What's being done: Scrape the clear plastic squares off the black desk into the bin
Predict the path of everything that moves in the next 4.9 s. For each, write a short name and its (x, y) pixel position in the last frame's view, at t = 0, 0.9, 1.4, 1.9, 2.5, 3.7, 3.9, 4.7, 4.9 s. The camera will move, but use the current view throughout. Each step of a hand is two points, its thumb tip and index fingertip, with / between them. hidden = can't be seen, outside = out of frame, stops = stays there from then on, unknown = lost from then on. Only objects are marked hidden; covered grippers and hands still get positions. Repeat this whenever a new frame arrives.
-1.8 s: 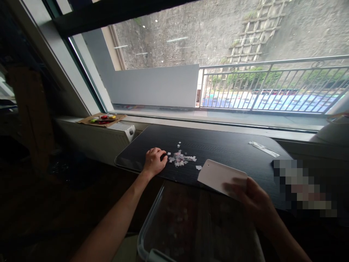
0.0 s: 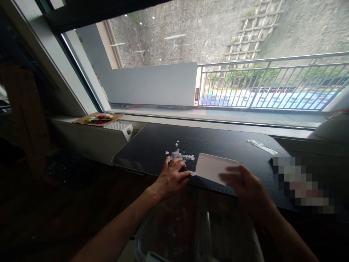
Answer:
white plastic scraper card: (217, 169) (232, 172) (246, 179) (247, 182) (254, 184) (215, 164) (211, 165) (221, 171) (219, 170)
small white paper scrap: (194, 174) (210, 180) (217, 186) (225, 192) hidden hidden hidden hidden hidden
small plastic square: hidden hidden hidden hidden hidden (190, 170) (189, 170) (196, 177) (196, 177)
left hand: (187, 178)/(192, 173) (158, 154)/(159, 150) stops
right hand: (228, 172)/(226, 170) (238, 177)/(236, 174) (256, 181)/(255, 180) (259, 184)/(257, 182) (266, 185)/(263, 183) (221, 168)/(219, 165) (221, 168)/(220, 166) (228, 173)/(227, 171) (227, 172)/(227, 171)

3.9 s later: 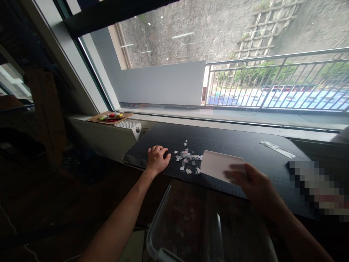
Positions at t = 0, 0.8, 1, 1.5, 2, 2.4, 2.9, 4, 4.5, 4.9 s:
white plastic scraper card: (222, 166) (233, 173) (230, 171) (226, 171) (223, 160) (233, 166) (245, 170) (259, 179) (262, 186) (212, 164)
small plastic square: (198, 170) (206, 177) (206, 178) (207, 176) (208, 175) (208, 175) (208, 175) (237, 195) hidden hidden
right hand: (233, 170)/(231, 168) (241, 175)/(239, 174) (239, 175)/(239, 173) (233, 174)/(232, 172) (234, 165)/(230, 162) (244, 170)/(240, 168) (257, 175)/(252, 172) (273, 181)/(268, 180) (280, 189)/(275, 186) (221, 170)/(217, 167)

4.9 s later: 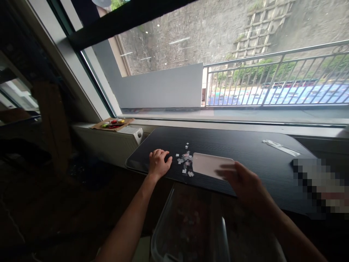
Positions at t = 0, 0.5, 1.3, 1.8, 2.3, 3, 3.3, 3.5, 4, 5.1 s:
white plastic scraper card: (214, 166) (213, 169) (216, 166) (219, 167) (214, 164) (227, 165) (220, 169) (219, 168) (219, 169) (226, 174)
small plastic square: (191, 174) (191, 174) (191, 174) (191, 174) (191, 174) (191, 174) (191, 174) (191, 174) (191, 174) (204, 182)
left hand: (170, 157)/(170, 154) (170, 157)/(170, 154) (171, 157)/(170, 154) (171, 157)/(171, 154) (171, 158)/(171, 154) (192, 175)/(197, 173) (192, 175)/(196, 174) (192, 175)/(196, 174) (192, 175)/(195, 174) (170, 157)/(172, 154)
right hand: (223, 172)/(219, 169) (224, 173)/(219, 170) (226, 170)/(221, 168) (230, 172)/(226, 171) (222, 168)/(218, 165) (237, 170)/(234, 170) (229, 173)/(226, 172) (228, 173)/(227, 173) (225, 175)/(226, 169) (240, 181)/(239, 176)

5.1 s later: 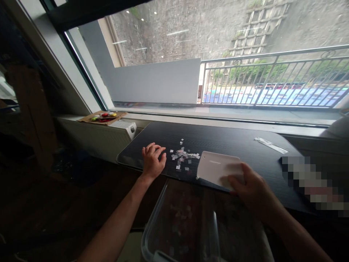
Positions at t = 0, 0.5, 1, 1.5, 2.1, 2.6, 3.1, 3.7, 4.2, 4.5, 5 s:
white plastic scraper card: (219, 170) (239, 173) (237, 175) (260, 176) (256, 175) (268, 184) (210, 162) (206, 163) (209, 171) (205, 171) (226, 164)
small plastic square: (197, 178) (211, 179) (215, 183) (232, 174) (238, 187) (245, 196) hidden hidden hidden hidden hidden
right hand: (232, 176)/(231, 171) (250, 178)/(249, 174) (248, 184)/(248, 179) (269, 181)/(270, 177) (267, 179)/(267, 178) (281, 190)/(278, 188) (216, 167)/(216, 166) (210, 167)/(213, 164) (216, 174)/(217, 170) (212, 171)/(213, 168) (229, 168)/(229, 165)

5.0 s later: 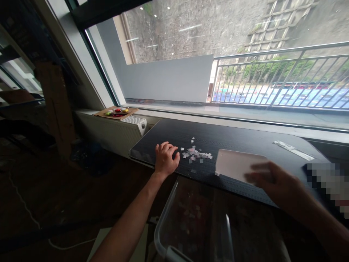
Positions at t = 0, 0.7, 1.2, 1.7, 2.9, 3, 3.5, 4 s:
white plastic scraper card: (241, 167) (246, 168) (273, 183) (288, 190) (324, 180) (321, 182) (296, 194) (292, 192)
small plastic square: (217, 174) (220, 174) (238, 185) (249, 194) (271, 171) (271, 171) (250, 183) (240, 185)
right hand: (245, 172)/(244, 168) (259, 175)/(256, 172) (293, 193)/(289, 190) (303, 200)/(299, 196) (329, 193)/(330, 190) (329, 192)/(335, 191) (314, 209)/(305, 205) (305, 208)/(297, 204)

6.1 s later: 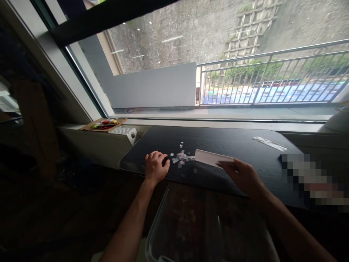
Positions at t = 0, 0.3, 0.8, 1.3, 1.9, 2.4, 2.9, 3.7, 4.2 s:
white plastic scraper card: (214, 159) (218, 165) (227, 160) (229, 164) (254, 169) (256, 173) (264, 175) (256, 178) (260, 180)
small plastic square: hidden hidden (204, 168) (206, 170) (222, 173) (215, 174) stops
right hand: (223, 167)/(218, 167) (225, 171)/(220, 167) (234, 169)/(231, 166) (237, 171)/(235, 169) (259, 177)/(257, 174) (262, 179)/(260, 177) (272, 184)/(270, 181) (265, 184)/(264, 182) (271, 188)/(268, 184)

